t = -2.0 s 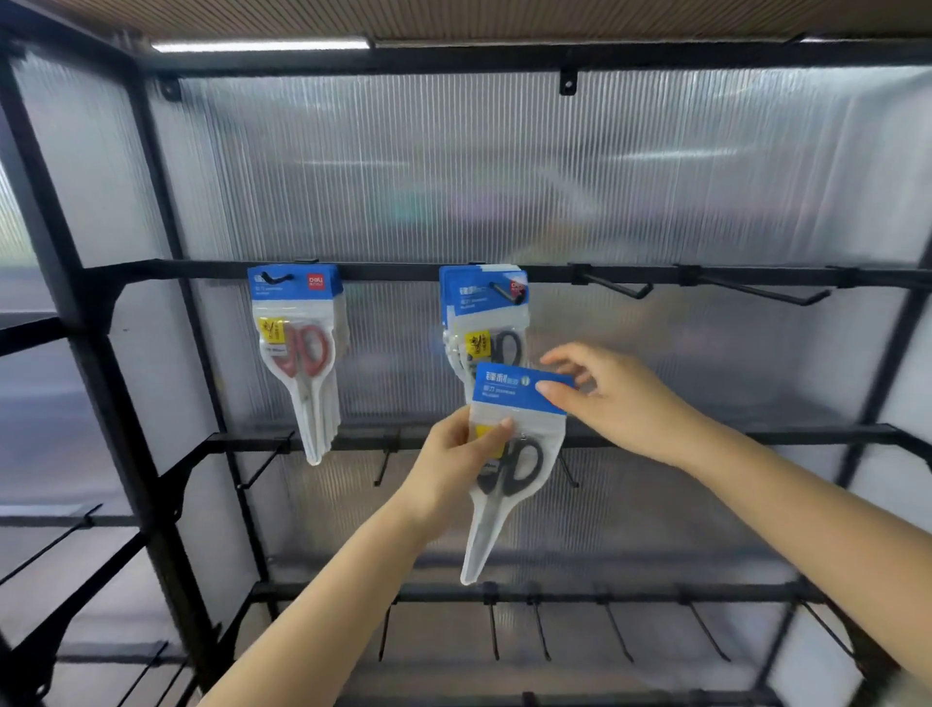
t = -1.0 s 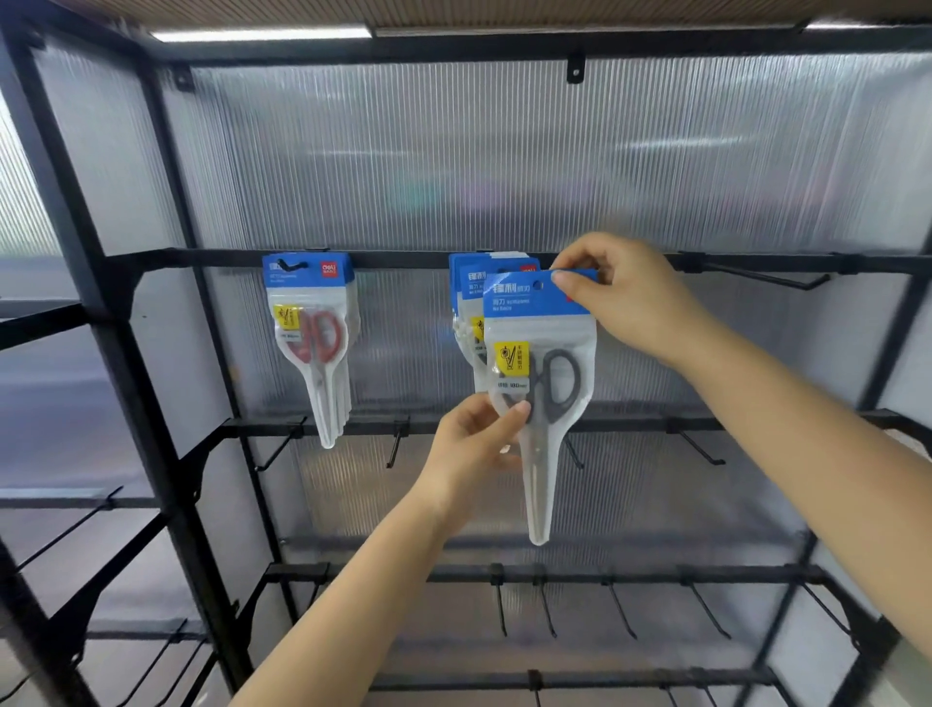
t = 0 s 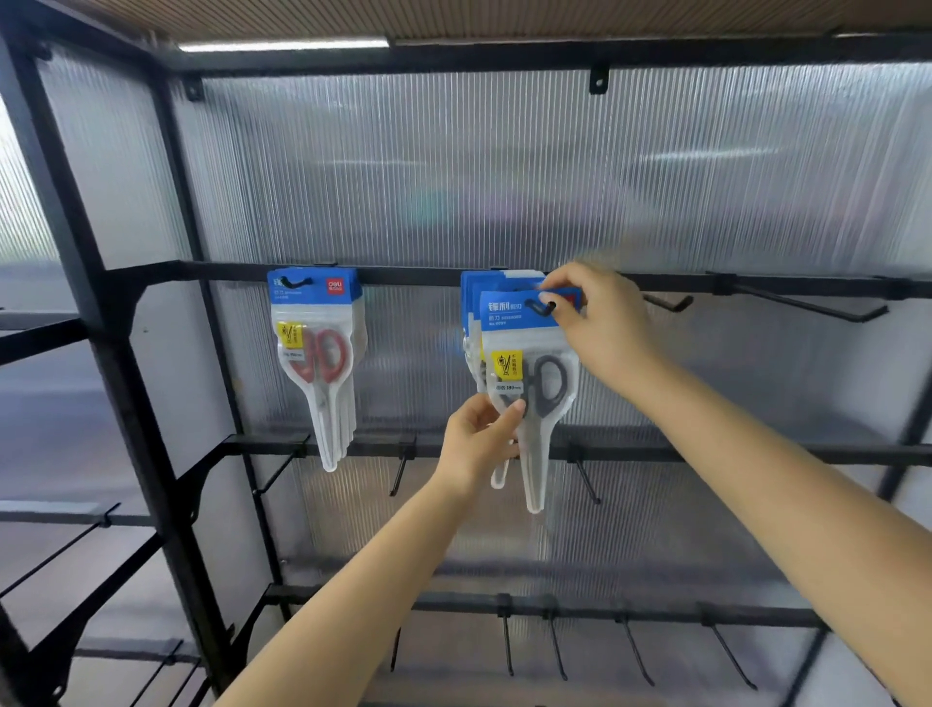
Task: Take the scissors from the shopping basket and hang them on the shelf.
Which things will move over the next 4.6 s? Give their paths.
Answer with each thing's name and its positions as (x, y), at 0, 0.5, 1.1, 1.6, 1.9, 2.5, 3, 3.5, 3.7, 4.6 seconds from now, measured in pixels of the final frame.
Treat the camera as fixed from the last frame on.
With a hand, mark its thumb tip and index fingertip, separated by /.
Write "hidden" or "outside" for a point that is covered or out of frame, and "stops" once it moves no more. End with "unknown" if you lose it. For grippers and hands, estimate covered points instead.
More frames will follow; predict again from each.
grey scissors in blue-topped pack: (530, 386) (509, 360) (502, 355) stops
left hand: (518, 405)/(520, 412) (500, 378)/(496, 391) (503, 401)/(477, 414) outside outside outside outside outside outside outside
right hand: (546, 295)/(542, 290) (543, 312)/(532, 273) (588, 435)/(600, 377) outside unknown

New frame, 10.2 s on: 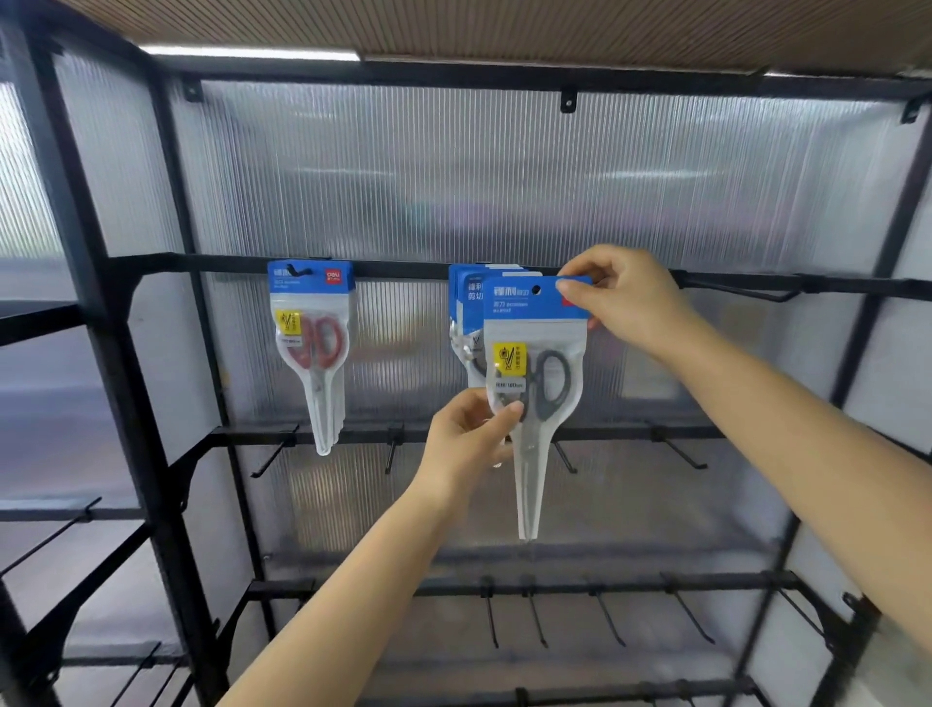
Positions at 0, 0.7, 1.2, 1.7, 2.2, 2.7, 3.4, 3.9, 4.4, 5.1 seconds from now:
grey scissors in blue-topped pack: (533, 385) (506, 364) (494, 351) stops
left hand: (516, 407)/(519, 405) (491, 376)/(493, 384) (484, 364)/(481, 371) (510, 405)/(502, 386) outside/(910, 663) outside outside outside outside outside
right hand: (555, 279)/(555, 280) (539, 286)/(534, 279) (525, 290)/(524, 272) (571, 387)/(584, 341) outside outside outside outside outside outside

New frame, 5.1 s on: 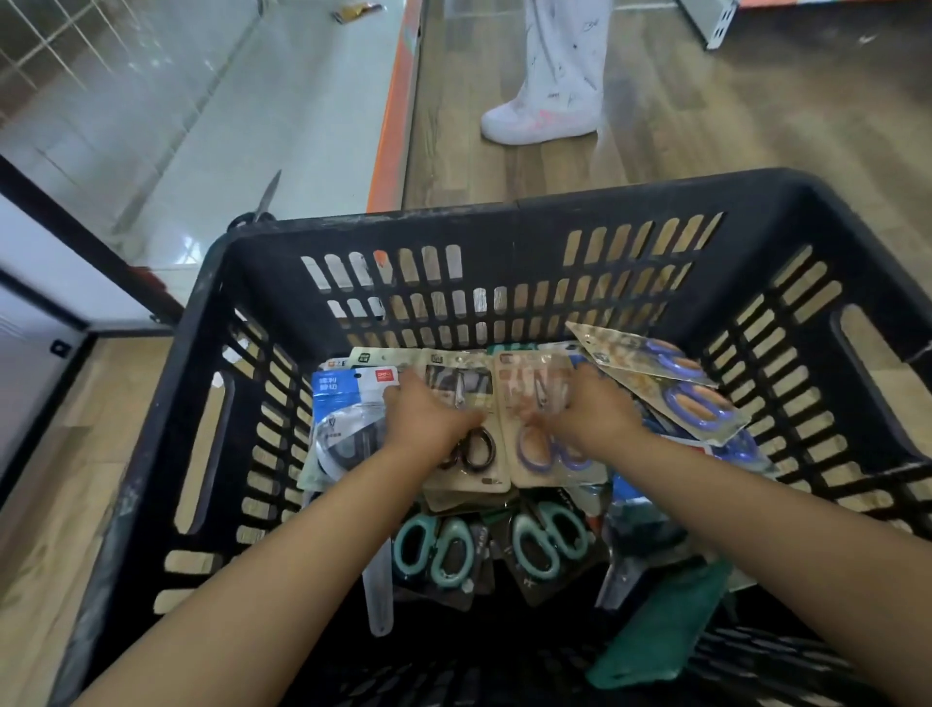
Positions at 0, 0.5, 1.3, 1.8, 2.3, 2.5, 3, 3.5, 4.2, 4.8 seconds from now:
black scissors on beige card: (463, 423) (462, 406) (455, 387) hidden hidden hidden hidden hidden hidden hidden
purple scissors on orange-beige card: (548, 418) (552, 400) (564, 362) hidden hidden hidden hidden hidden hidden hidden
left hand: (485, 408)/(424, 371) (439, 373)/(447, 364) (446, 348)/(452, 348) unknown
right hand: (521, 409)/(571, 380) (556, 365)/(557, 355) (575, 328)/(572, 321) unknown

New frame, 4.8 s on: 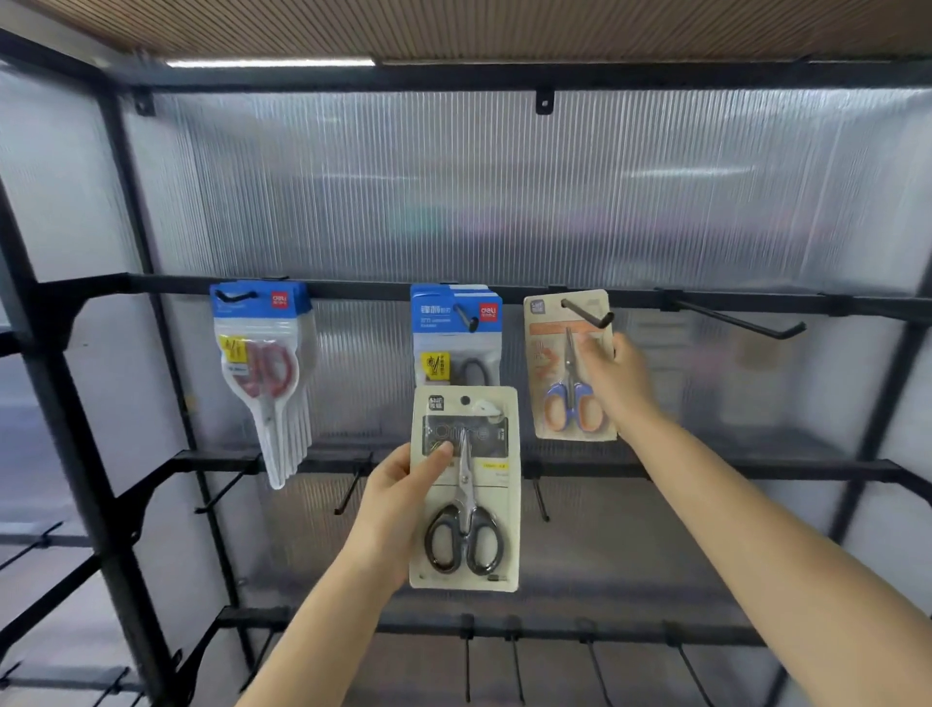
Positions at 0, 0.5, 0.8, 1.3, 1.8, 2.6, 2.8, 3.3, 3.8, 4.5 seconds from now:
black scissors on beige card: (466, 488) (521, 487) (641, 518) (779, 472) (780, 426) (726, 395) (700, 376) (673, 356) (666, 361) (666, 361)
purple scissors on orange-beige card: (571, 364) (554, 355) stops
left hand: (450, 447)/(464, 444) (509, 444)/(521, 445) (630, 473)/(638, 482) (731, 513)/(741, 507) (725, 491)/(729, 484) (681, 436)/(676, 453) (667, 416)/(660, 431) (647, 393)/(644, 408) (685, 463)/(633, 415) outside
right hand: (582, 329)/(581, 346) (610, 345)/(605, 342) (679, 424)/(677, 427) (830, 373)/(829, 375) (833, 314)/(819, 311) (766, 317)/(759, 310) (728, 307)/(727, 300) (695, 306)/(698, 279) (832, 445)/(847, 400) outside

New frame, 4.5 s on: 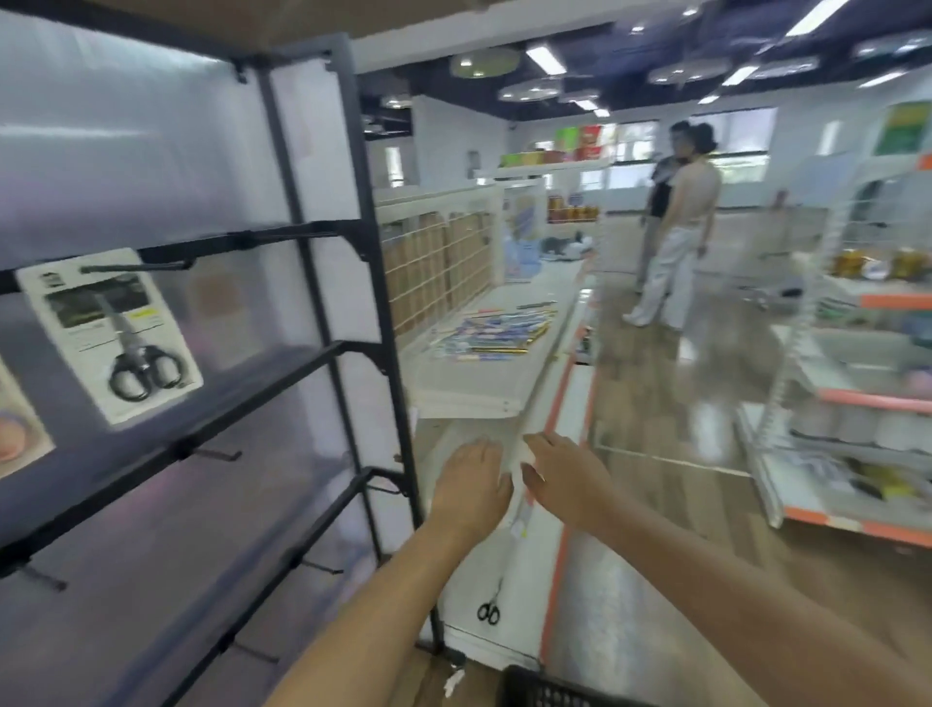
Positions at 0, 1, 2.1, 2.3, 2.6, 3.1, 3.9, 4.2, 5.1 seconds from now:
left hand: (502, 456)/(495, 437) outside outside outside outside outside outside outside outside
right hand: (521, 459)/(522, 435) outside outside outside outside outside outside outside outside

